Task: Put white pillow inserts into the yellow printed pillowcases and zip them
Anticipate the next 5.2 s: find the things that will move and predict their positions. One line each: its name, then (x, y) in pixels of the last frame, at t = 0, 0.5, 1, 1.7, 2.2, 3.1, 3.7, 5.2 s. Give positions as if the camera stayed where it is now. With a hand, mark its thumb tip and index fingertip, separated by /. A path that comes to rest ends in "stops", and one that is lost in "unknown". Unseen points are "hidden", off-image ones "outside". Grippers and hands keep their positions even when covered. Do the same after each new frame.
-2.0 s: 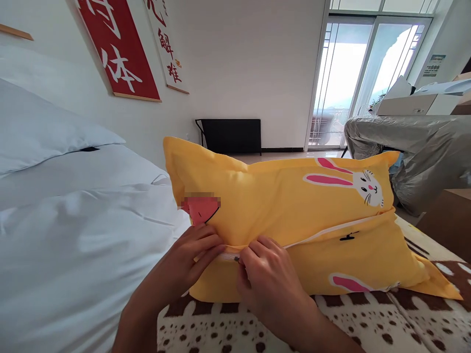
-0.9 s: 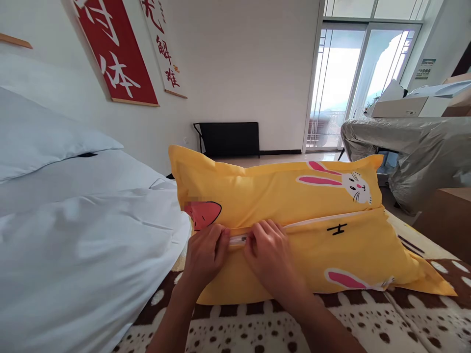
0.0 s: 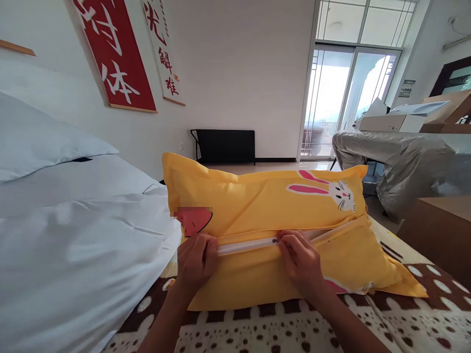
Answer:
pillow in yellow rabbit-print pillowcase: (271, 235) (286, 231) (284, 234) (276, 236) (277, 237) (290, 234) (284, 232) (274, 233)
left hand: (212, 240)/(214, 250) (254, 239)/(261, 223) (270, 233)/(272, 245) (278, 238)/(274, 251) (277, 236)/(272, 250) (300, 241)/(305, 233) (326, 235)/(329, 245) (327, 235)/(329, 244)
right hand: (284, 243)/(278, 247) (290, 247)/(287, 255) (290, 253)/(284, 258) (293, 237)/(293, 242) (313, 235)/(316, 240) (347, 243)/(351, 254) (343, 243)/(342, 250) (373, 227)/(378, 232)

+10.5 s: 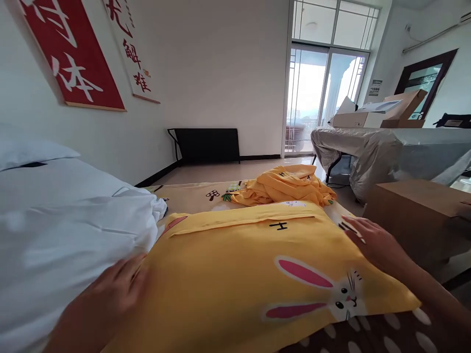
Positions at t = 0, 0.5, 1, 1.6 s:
right hand: (344, 235)/(338, 225) (256, 222)/(253, 214) (313, 226)/(308, 213) (259, 233)/(251, 220)

